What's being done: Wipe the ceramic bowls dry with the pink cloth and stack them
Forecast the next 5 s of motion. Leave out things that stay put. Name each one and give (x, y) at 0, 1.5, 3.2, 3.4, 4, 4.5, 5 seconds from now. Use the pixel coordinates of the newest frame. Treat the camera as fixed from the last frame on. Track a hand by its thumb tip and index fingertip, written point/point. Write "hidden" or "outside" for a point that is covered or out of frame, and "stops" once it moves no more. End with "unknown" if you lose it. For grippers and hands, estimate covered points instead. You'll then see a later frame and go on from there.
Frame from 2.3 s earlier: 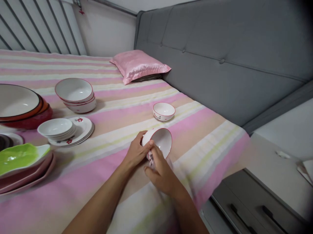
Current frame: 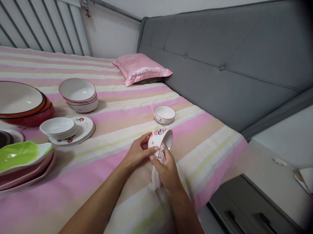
white floral bowl with red rim: (160, 142) (159, 145) (158, 145) (158, 144) (153, 145) (158, 150) (156, 153)
pink cloth: (156, 174) (153, 179) (153, 180) (153, 180) (176, 155) (173, 156) (167, 141)
left hand: (159, 147)/(157, 133) (154, 141)/(153, 146) (155, 143)/(154, 143) unknown
right hand: (153, 155)/(154, 139) (152, 159)/(150, 146) (154, 163)/(151, 152) (155, 164)/(151, 152) (177, 148)/(178, 141) (180, 148)/(193, 135) (171, 156)/(163, 137)

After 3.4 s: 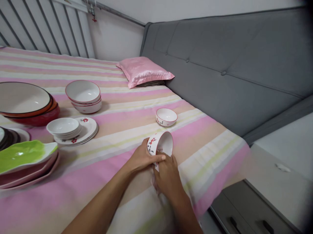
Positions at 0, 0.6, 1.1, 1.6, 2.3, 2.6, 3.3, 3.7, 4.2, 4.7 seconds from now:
white floral bowl with red rim: (160, 146) (156, 147) (161, 152) (159, 155) (171, 164) (171, 162) (167, 157) (165, 161) (164, 159) (163, 158)
pink cloth: (156, 182) (178, 158) (175, 158) (171, 144) (183, 158) (187, 153) (180, 159) (171, 164) (180, 154) (177, 156)
right hand: (157, 166)/(153, 154) (180, 151)/(181, 143) (183, 151)/(196, 138) (174, 158)/(167, 139) (182, 154)/(176, 146) (180, 155)/(178, 145) (184, 156)/(177, 147) (174, 157)/(166, 151) (174, 154)/(173, 146) (172, 153)/(172, 148)

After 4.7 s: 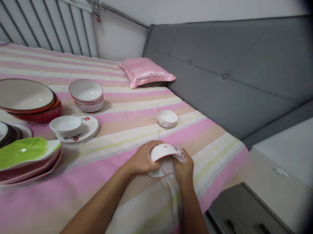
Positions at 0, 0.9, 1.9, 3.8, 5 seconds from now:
white floral bowl with red rim: (164, 159) (156, 145) (141, 147) (161, 145) (171, 166)
pink cloth: (178, 157) (166, 150) hidden (167, 149) (186, 165)
left hand: (155, 164)/(167, 146) (149, 139)/(150, 141) (85, 112)/(89, 149) (153, 148)/(153, 133) (180, 181)/(172, 140)
right hand: (172, 154)/(173, 149) (166, 152)/(176, 139) (169, 114)/(154, 147) (165, 150)/(171, 144) (177, 164)/(180, 154)

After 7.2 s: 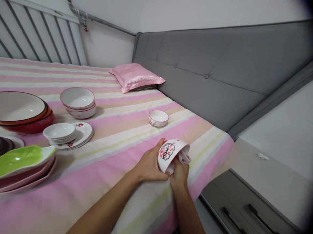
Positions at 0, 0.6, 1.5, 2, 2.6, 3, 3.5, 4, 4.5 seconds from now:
white floral bowl with red rim: (171, 154) (155, 172) (171, 154) (160, 165) (153, 150) (148, 143) (150, 142) (152, 140) (153, 141)
pink cloth: (183, 157) (168, 159) (182, 157) (174, 158) (179, 157) (176, 153) (176, 156) (175, 157) (179, 165)
left hand: (168, 174)/(164, 137) (154, 173)/(159, 159) (167, 172)/(167, 139) (151, 173)/(162, 157) (148, 145)/(149, 139) (147, 145)/(142, 132) (148, 147)/(144, 132) (149, 150)/(145, 131) (151, 151)/(147, 131)
right hand: (173, 153)/(176, 149) (162, 159)/(163, 152) (172, 154)/(175, 151) (168, 157)/(171, 152) (188, 153)/(185, 150) (185, 144)/(177, 141) (184, 150)/(185, 145) (181, 153)/(184, 157) (184, 146)/(187, 155)

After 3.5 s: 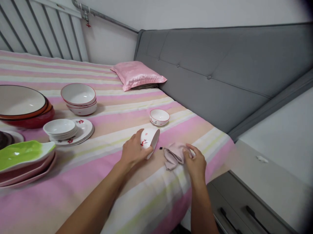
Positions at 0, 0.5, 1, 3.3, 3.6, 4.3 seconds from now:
white floral bowl with red rim: (150, 141) (152, 139) (153, 140) (160, 154) (153, 149) (153, 149)
pink cloth: (176, 155) (175, 156) (179, 165) (172, 149) (170, 149) (164, 148)
left hand: (148, 145)/(144, 130) (150, 149)/(146, 130) (151, 150)/(148, 130) (151, 166)/(162, 142) (146, 163)/(155, 139) (151, 157)/(158, 137)
right hand: (185, 149)/(186, 145) (181, 153)/(184, 157) (185, 146)/(188, 155) (172, 146)/(164, 144) unknown

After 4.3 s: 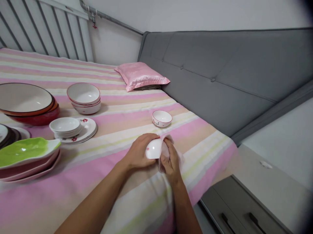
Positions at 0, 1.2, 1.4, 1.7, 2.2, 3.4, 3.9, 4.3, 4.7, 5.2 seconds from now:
white floral bowl with red rim: (156, 150) (160, 152) (160, 152) (161, 156) (160, 154) (158, 154) (154, 155) (155, 153) (157, 152) (153, 156)
left hand: (154, 158)/(161, 138) (157, 161)/(164, 143) (157, 161)/(164, 143) (158, 167)/(166, 143) (156, 166)/(164, 141) (156, 166)/(163, 135) (155, 166)/(162, 133) (153, 165)/(160, 133) (154, 164)/(160, 133) (153, 167)/(161, 134)

